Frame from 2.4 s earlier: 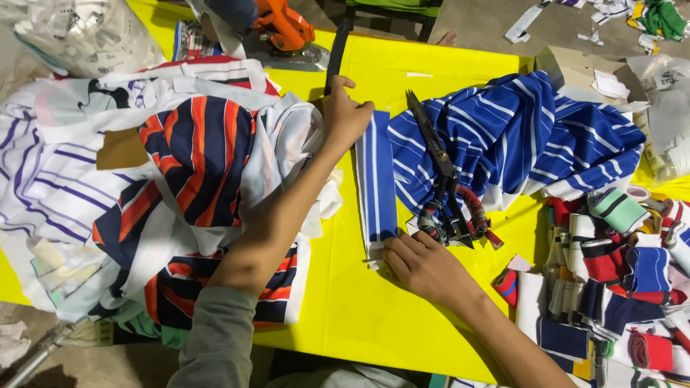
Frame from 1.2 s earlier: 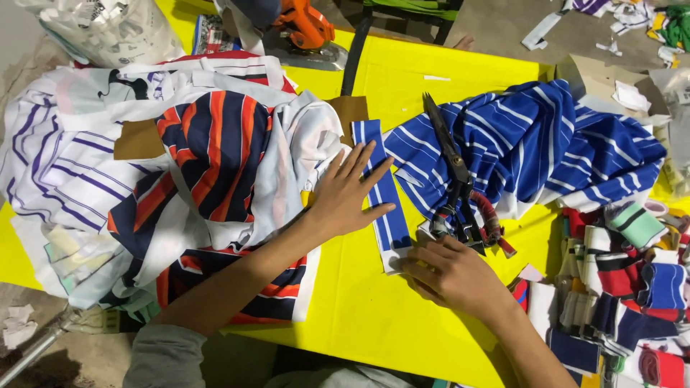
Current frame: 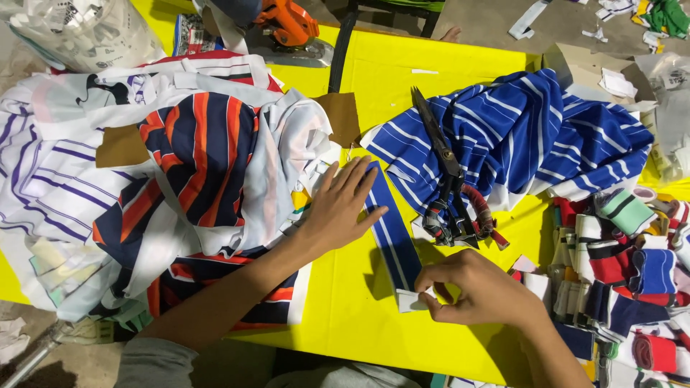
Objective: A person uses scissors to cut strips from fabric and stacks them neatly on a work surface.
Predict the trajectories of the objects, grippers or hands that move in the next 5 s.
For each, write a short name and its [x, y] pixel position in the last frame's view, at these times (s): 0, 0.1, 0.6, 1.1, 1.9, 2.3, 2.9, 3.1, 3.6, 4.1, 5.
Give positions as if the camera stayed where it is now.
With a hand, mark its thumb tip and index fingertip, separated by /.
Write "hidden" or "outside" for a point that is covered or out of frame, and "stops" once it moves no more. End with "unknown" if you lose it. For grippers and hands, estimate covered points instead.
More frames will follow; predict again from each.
blue fabric strip with white stripes: [392, 235] [390, 229] [378, 208] [374, 205] [388, 230] [381, 228] [383, 223] [383, 217] [389, 220] [389, 234] [396, 266]
left hand: [388, 210]/[379, 170] [385, 206]/[378, 170] [364, 177]/[358, 164] [365, 189]/[363, 175] [384, 212]/[376, 219] [379, 208]/[365, 211] [382, 226]/[375, 201] [374, 216]/[385, 203] [386, 223]/[382, 217] [377, 226]/[378, 220] [381, 234]/[384, 217]
right hand: [422, 303]/[414, 296] [423, 286]/[418, 279] [376, 167]/[373, 163] [388, 221]/[384, 208] [408, 252]/[415, 243] [381, 211]/[382, 205] [388, 214]/[390, 201] [399, 227]/[401, 220] [405, 210]/[398, 204] [405, 241]/[393, 231] [416, 289]/[397, 276]

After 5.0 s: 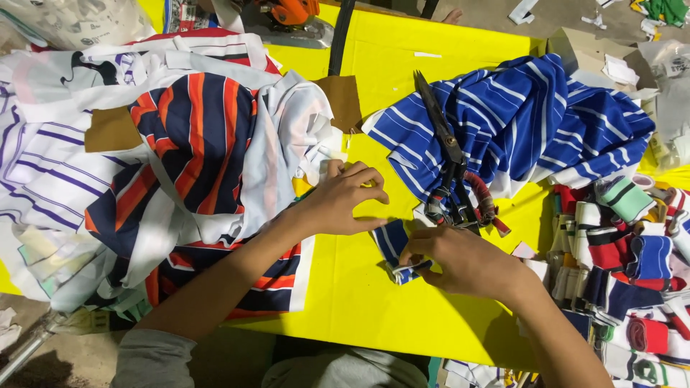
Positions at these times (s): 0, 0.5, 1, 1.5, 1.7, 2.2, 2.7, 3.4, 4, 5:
blue fabric strip with white stripes: [400, 252] [396, 246] [393, 245] [391, 243] [393, 211] [395, 198] [391, 198] [407, 204] [573, 200] outside
left hand: [385, 221]/[387, 203] [381, 223]/[386, 202] [382, 211]/[383, 203] [384, 241]/[379, 209] [383, 220]/[378, 207] [394, 199]/[384, 222] [389, 190]/[394, 202] [402, 202]/[410, 200] [563, 202]/[567, 190] [634, 266]/[660, 247]
right hand: [421, 275]/[402, 263] [405, 250]/[396, 240] [394, 239]/[385, 228] [395, 234]/[385, 221] [403, 222]/[400, 205] [409, 195]/[406, 189] [407, 197]/[404, 194] [415, 212]/[411, 198] [583, 206]/[589, 195] outside

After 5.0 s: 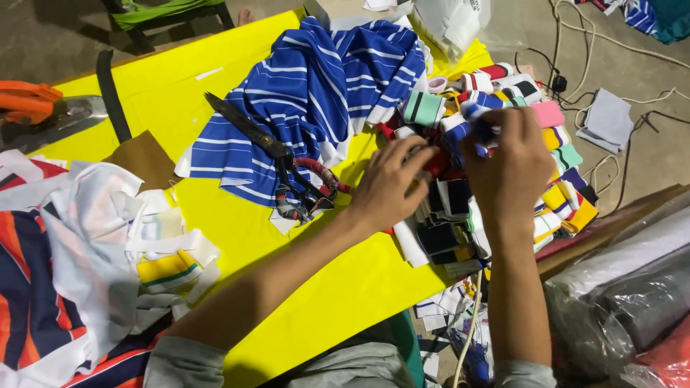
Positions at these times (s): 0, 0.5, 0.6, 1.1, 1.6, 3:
blue fabric strip with white stripes: [482, 124] [466, 134] [464, 135] [440, 158] stops
large black scissors with wrapped handles: [279, 154] [279, 154] [279, 154] [279, 154] [266, 154] [267, 164]
large blue cloth with white stripes: [312, 101] [312, 101] [312, 101] [312, 101] [312, 101] [282, 108]
left hand: [427, 179]/[434, 153] [449, 169]/[453, 146] [446, 167]/[451, 138] [386, 201]/[391, 182] [239, 214]/[222, 181] [193, 215]/[189, 182]
right hand: [477, 129]/[488, 118] [464, 160]/[460, 146] [467, 156]/[461, 141] [422, 165]/[424, 164] [279, 216]/[292, 194] [272, 194]/[278, 195]

